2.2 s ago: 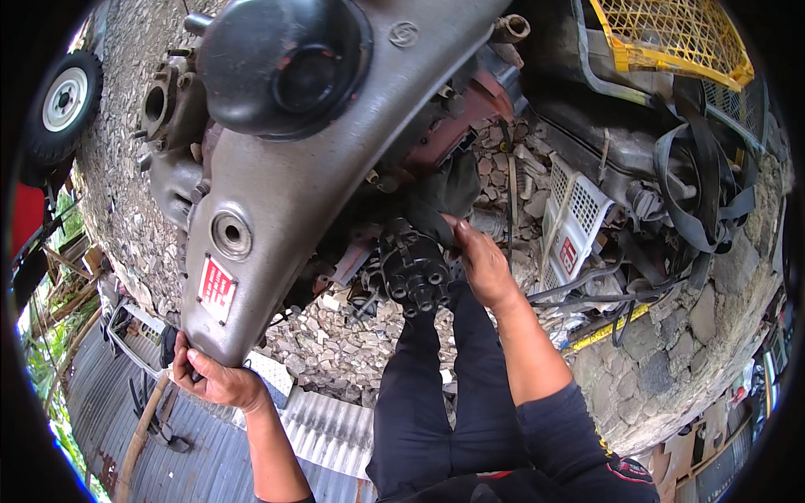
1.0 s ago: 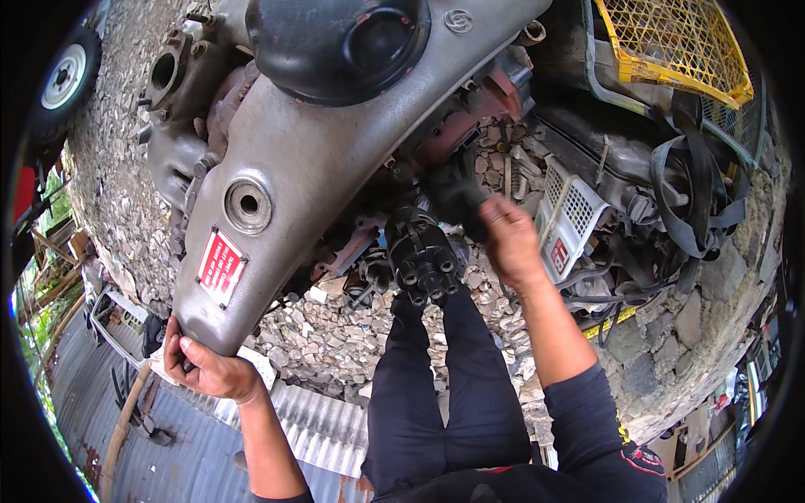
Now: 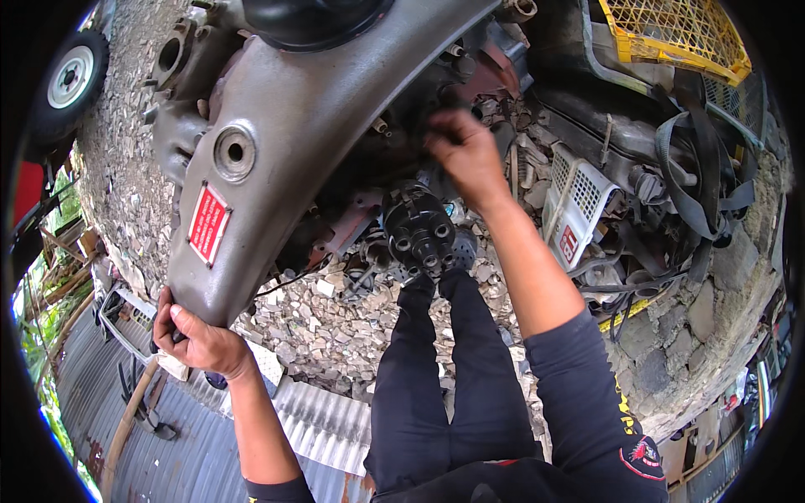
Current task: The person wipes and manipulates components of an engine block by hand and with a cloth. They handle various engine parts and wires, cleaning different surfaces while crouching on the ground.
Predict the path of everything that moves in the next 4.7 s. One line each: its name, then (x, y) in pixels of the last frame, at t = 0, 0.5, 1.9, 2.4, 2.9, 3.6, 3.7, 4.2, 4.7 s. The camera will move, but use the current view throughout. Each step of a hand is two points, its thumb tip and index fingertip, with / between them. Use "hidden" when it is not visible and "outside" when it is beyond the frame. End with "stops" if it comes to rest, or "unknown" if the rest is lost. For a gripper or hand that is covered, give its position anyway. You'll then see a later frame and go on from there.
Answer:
dark grey-green cloth rag: (443, 126) (414, 162) (423, 224) (453, 266) (393, 199) (401, 212) (395, 211) (385, 210) (400, 215)
left hand: (171, 311)/(166, 306) (178, 302)/(170, 299) (178, 296)/(171, 297) (173, 291)/(170, 288) (210, 350)/(200, 328) (322, 344)/(326, 340) (321, 343)/(327, 339) (330, 343)/(340, 340) (325, 340)/(335, 336)
right hand: (433, 133)/(435, 118) (422, 162)/(425, 155) (475, 205)/(447, 197) (460, 276)/(456, 262) (386, 224)/(395, 181) (389, 233)/(399, 195) (388, 233)/(397, 195) (376, 238)/(387, 191) (418, 248)/(410, 198)

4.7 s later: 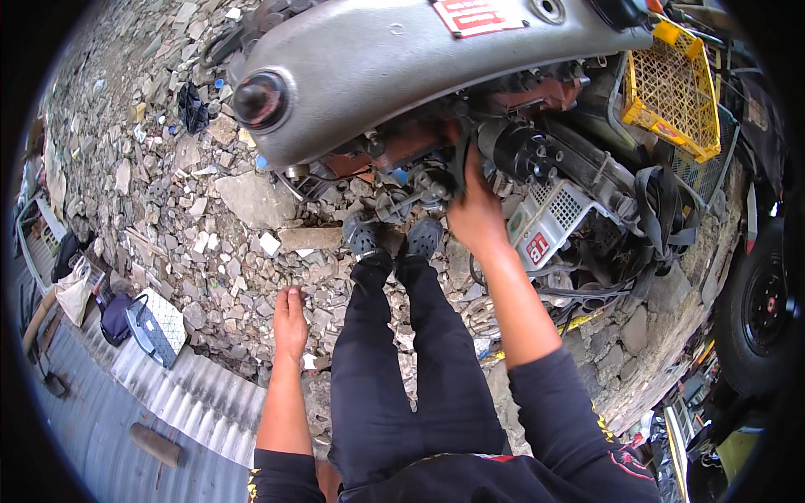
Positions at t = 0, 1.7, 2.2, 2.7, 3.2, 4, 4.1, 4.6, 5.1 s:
dark grey-green cloth rag: (460, 157) (494, 118) (491, 116) hidden hidden hidden hidden hidden hidden
left hand: (289, 288)/(298, 288) (238, 82)/(265, 55) (255, 77)/(277, 54) (241, 77)/(269, 52) (241, 76)/(274, 50) (258, 74)/(282, 49) (258, 72)/(282, 47) (267, 64)/(285, 49) (278, 63)/(288, 55)
right hand: (466, 193)/(476, 145) (505, 120)/(491, 120) (498, 129)/(485, 122) (477, 110)/(472, 97) (487, 115)/(479, 111) (495, 120)/(480, 110) (489, 121)/(477, 116) (485, 119)/(485, 115) (477, 144)/(476, 142)

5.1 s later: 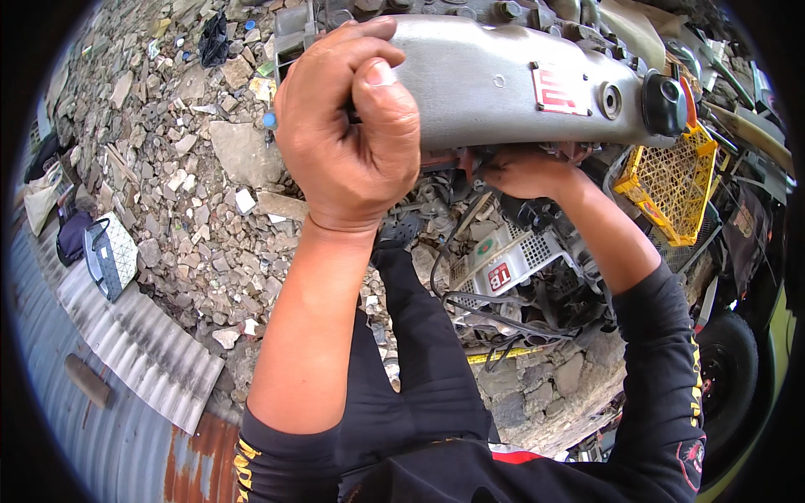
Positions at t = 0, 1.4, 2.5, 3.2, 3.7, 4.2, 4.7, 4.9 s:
dark grey-green cloth rag: hidden (506, 167) (507, 157) (519, 168) (526, 174) stops
left hand: (389, 63)/(391, 53) (397, 65)/(401, 48) (399, 49)/(398, 45) (375, 62)/(382, 53) (313, 65)/(331, 57) (264, 72)/(290, 62) (264, 70)/(289, 65) (276, 65)/(293, 63)
right hand: (486, 176)/(483, 172) (520, 178)/(510, 168) (522, 167)/(508, 154) (536, 193)/(520, 186) (497, 211)/(524, 179) (523, 205)/(502, 196) (528, 196)/(504, 184) (516, 193)/(499, 184)

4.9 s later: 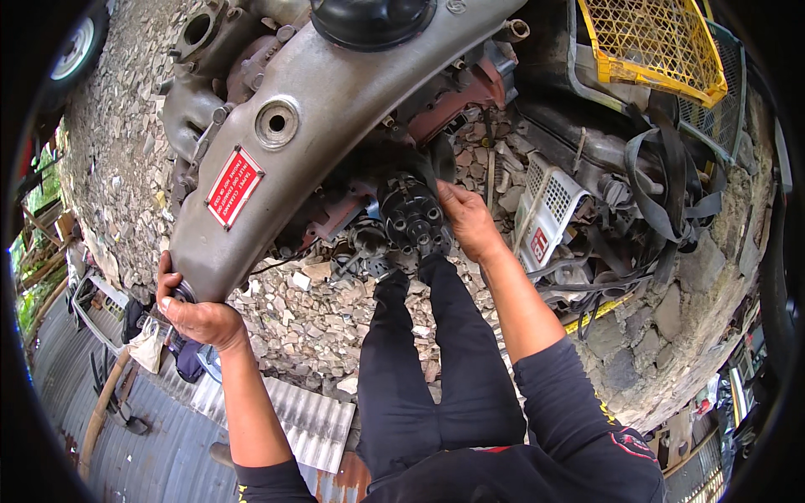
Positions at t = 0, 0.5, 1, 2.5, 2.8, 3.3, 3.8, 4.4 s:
dark grey-green cloth rag: (436, 161) (448, 157) (473, 167) (439, 157) (438, 159) (441, 184) (464, 213) (452, 178)
left hand: (162, 299)/(176, 276) (154, 301)/(167, 278) (151, 300)/(166, 275) (145, 302)/(154, 274) (144, 300)/(155, 274) (141, 292)/(150, 266) (130, 257)/(132, 226) (87, 271)/(93, 224)
right hand: (432, 190)/(423, 185) (414, 181)/(402, 174) (475, 170)/(472, 158) (404, 174)/(412, 163) (401, 179)/(406, 167) (457, 185)/(447, 184) (494, 210)/(478, 205) (475, 181)/(476, 175)

